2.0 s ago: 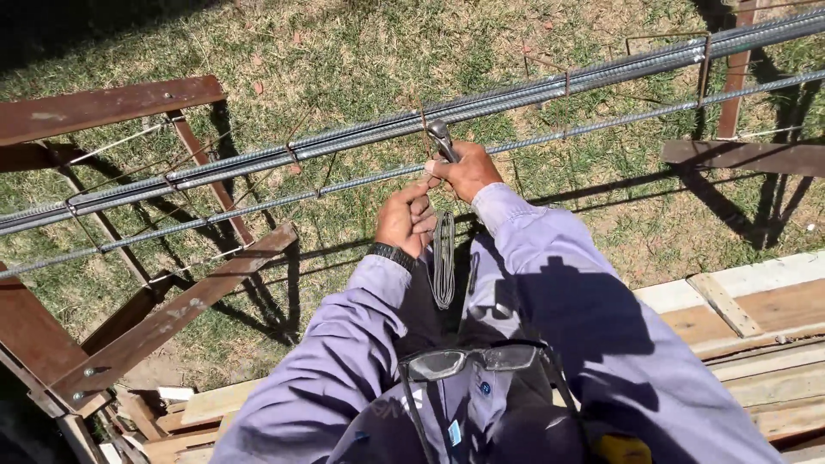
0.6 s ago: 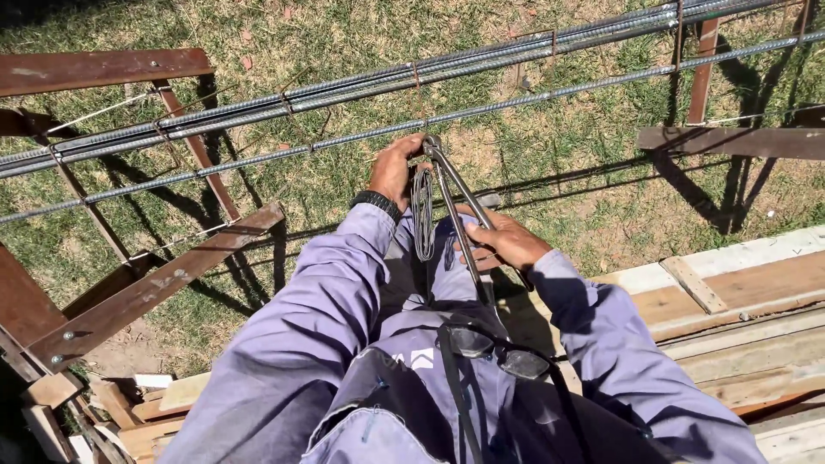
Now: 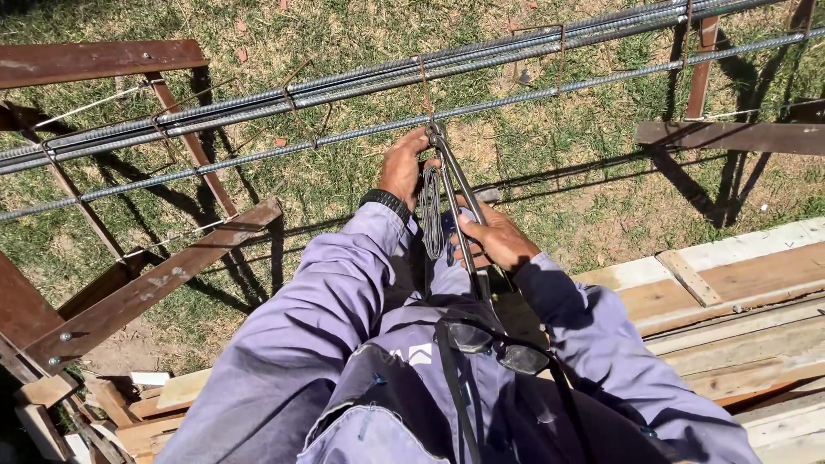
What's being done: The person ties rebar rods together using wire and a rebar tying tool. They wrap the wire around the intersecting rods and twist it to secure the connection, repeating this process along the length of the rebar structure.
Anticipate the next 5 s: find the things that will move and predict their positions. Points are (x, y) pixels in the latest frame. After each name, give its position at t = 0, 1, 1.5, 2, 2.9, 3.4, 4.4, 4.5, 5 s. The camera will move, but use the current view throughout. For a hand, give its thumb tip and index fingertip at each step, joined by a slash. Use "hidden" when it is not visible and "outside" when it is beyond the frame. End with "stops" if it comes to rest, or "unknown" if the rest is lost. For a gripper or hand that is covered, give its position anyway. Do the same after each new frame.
long steel tying pincers: (459, 202) (461, 198) (450, 187) (459, 210) (450, 210) (454, 200) (477, 217) (475, 219) (496, 242)
bundle of tie wire: (432, 209) (446, 221) (451, 222) (456, 225) (453, 232) (444, 191) (485, 238) (473, 226) (481, 239)
left hand: (423, 137)/(426, 129) (459, 151)/(439, 160) (474, 156)/(429, 165) (470, 161)/(464, 165) (476, 177)/(463, 194) (484, 202)/(440, 198) (494, 169)/(481, 183) (474, 161)/(468, 178) (482, 194)/(458, 201)
right hand: (456, 213)/(460, 198) (449, 216)/(452, 223) (462, 236)/(464, 229) (455, 267)/(455, 261) (436, 268)/(438, 269) (458, 255)/(465, 254) (480, 265)/(504, 254) (477, 265)/(493, 242) (501, 273)/(498, 264)

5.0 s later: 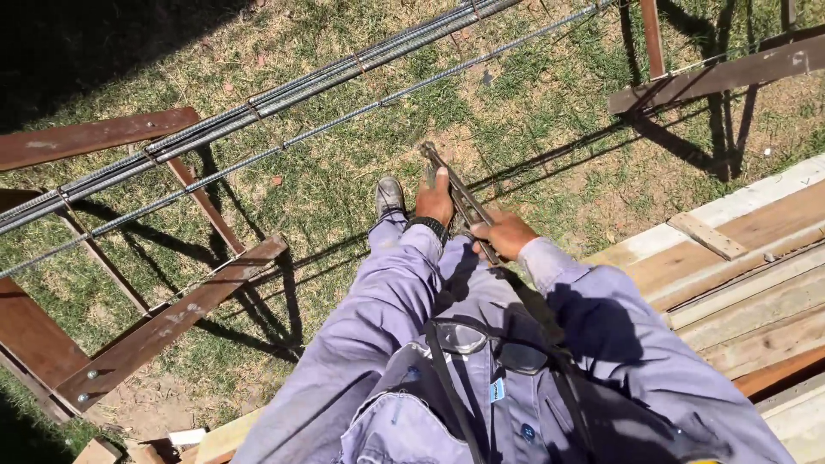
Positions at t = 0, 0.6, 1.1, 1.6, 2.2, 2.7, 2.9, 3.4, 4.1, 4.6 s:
long steel tying pincers: (463, 202) (540, 215) (697, 171) (687, 178) (735, 200) (803, 204) (813, 191) (787, 61) (538, 12) (502, 11)
bundle of tie wire: (458, 213) (463, 195) (567, 205) (549, 221) (534, 234) (708, 286) (638, 273) hidden hidden hidden
left hand: (445, 166)/(431, 184) (464, 150)/(477, 155) (605, 195)/(608, 172) (654, 188)/(611, 220) (592, 193)/(585, 202) (745, 268)/(730, 291) (677, 236)/(652, 260) (591, 153)/(588, 170) (462, 148)/(465, 146) (459, 120)/(462, 101)
right hand: (473, 229)/(472, 225) (558, 261)/(548, 247) (683, 138)/(650, 140) (662, 147)/(650, 159) (714, 181)/(697, 185) (814, 169)/(806, 176) (816, 155)/(815, 159) (735, 62)/(728, 74) (507, 26)/(517, 17) (479, 36)/(479, 7)

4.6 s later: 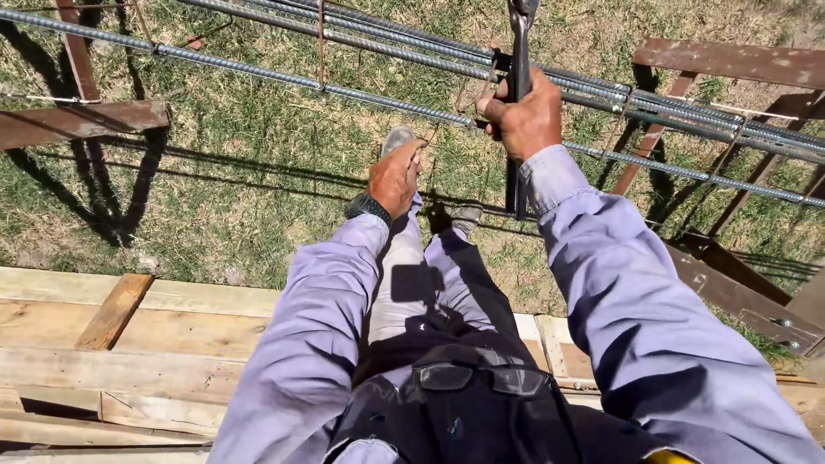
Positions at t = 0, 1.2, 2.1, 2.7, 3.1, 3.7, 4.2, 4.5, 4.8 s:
long steel tying pincers: (518, 97) (504, 91) (470, 144) (510, 135) (498, 125) (496, 126) (499, 137) (500, 133) (497, 131)
bundle of tie wire: hidden hidden (364, 169) (357, 169) (359, 173) (356, 175) (357, 182) (358, 186) (358, 191)
left hand: (412, 160)/(426, 145) (460, 132)/(461, 123) (457, 141)/(444, 142) (465, 129)/(442, 140) (465, 130)/(442, 142) (465, 130)/(445, 135) (451, 119)/(443, 143) (464, 127)/(447, 140) (465, 136)/(457, 123)
right hand: (480, 103)/(501, 73) (478, 97)/(487, 88) (474, 148)/(480, 136) (486, 137)/(485, 131) (478, 122)/(478, 124) (480, 110)/(478, 106) (499, 95)/(478, 106) (488, 103)/(478, 105) (477, 119)/(469, 117)

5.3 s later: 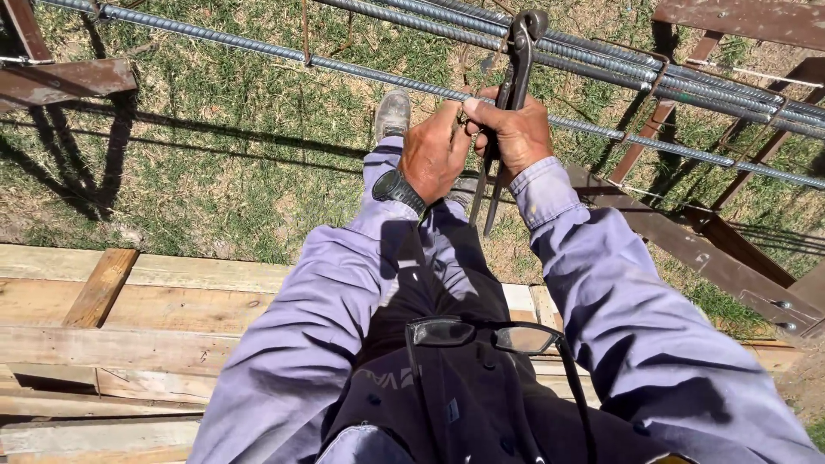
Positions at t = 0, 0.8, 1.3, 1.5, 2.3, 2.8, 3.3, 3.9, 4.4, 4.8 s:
long steel tying pincers: (507, 116) (491, 107) (488, 101) (493, 114) (549, 195) (483, 253) (471, 237) (454, 216) (457, 221) (465, 225)
bundle of tie wire: hidden hidden (412, 195) (387, 215) (412, 247) (410, 235) (411, 245) (427, 244) (445, 242) (465, 255)
left hand: (460, 122)/(466, 111) (466, 121)/(455, 116) (465, 114)/(447, 122) (448, 123)/(442, 133) (466, 139)/(472, 130) (454, 129)/(462, 125) (458, 135)/(464, 136) (461, 130)/(451, 129) (476, 141)/(461, 159) (512, 175)/(492, 190)
right hand: (466, 103)/(479, 95) (461, 98)/(468, 88) (457, 102)/(466, 97) (461, 113)/(468, 102) (525, 207)/(527, 179) (484, 279)/(477, 245) (478, 275)/(464, 239) (447, 233)/(432, 243) (421, 256)/(432, 244) (443, 274)/(448, 251)

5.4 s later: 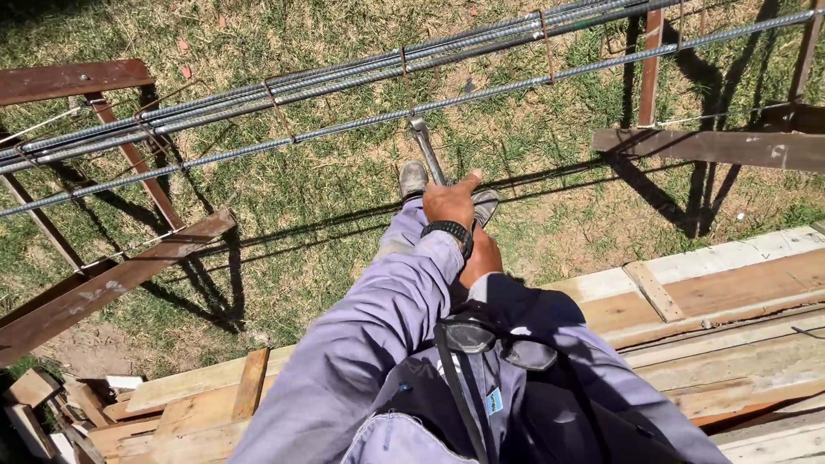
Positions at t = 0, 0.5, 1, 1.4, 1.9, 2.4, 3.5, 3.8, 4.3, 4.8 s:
long steel tying pincers: (442, 191) (440, 202) (445, 187) (453, 207) (468, 219) (569, 205) (784, 164) (737, 143) (644, 102) (581, 44)
bundle of tie wire: (452, 229) (449, 233) (455, 229) (459, 226) (474, 238) (526, 244) (663, 278) (622, 259) (564, 234) hidden
left hand: (481, 176)/(448, 190) (458, 173)/(457, 184) (469, 169)/(435, 184) (469, 180)/(468, 192) (475, 170)/(475, 198) (532, 196)/(537, 172) (719, 209)/(711, 241) (673, 200)/(670, 240) (579, 191)/(594, 179) (503, 171)/(507, 168)
right hand: (446, 254)/(450, 251) (436, 261)/(443, 262) (468, 252)/(479, 244) (456, 258)/(464, 264) (453, 276)/(471, 256) (586, 257)/(581, 248) (757, 145)/(748, 145) (699, 142)/(702, 140) (597, 114)/(604, 105) (551, 66)/(557, 54)

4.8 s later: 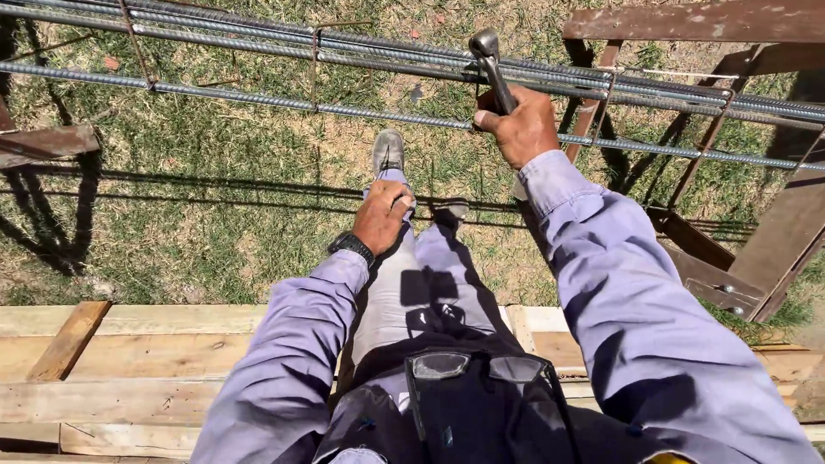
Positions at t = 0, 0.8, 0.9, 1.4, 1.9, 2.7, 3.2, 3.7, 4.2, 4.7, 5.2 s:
long steel tying pincers: (507, 106) (491, 100) (491, 99) (504, 115) (486, 145) (494, 137) (499, 152) (487, 138) (489, 141) stops
left hand: (404, 201)/(411, 198) (445, 142)/(439, 140) (450, 140)/(449, 128) (456, 135)/(448, 142) (449, 135)/(445, 137) (451, 135)/(439, 144) (454, 133)/(438, 147) (455, 131)/(439, 147) (457, 134)/(439, 146) (461, 139)/(440, 150) (449, 138)/(442, 145)
right hand: (474, 116)/(483, 106) (460, 109)/(472, 103) (461, 110)/(468, 104) (474, 102)/(475, 92) (451, 146)/(460, 140) (478, 151)/(490, 123) (472, 147)/(472, 148) (472, 116)/(471, 115) (487, 87)/(472, 107) (471, 109)/(474, 116) (453, 134)/(463, 121)

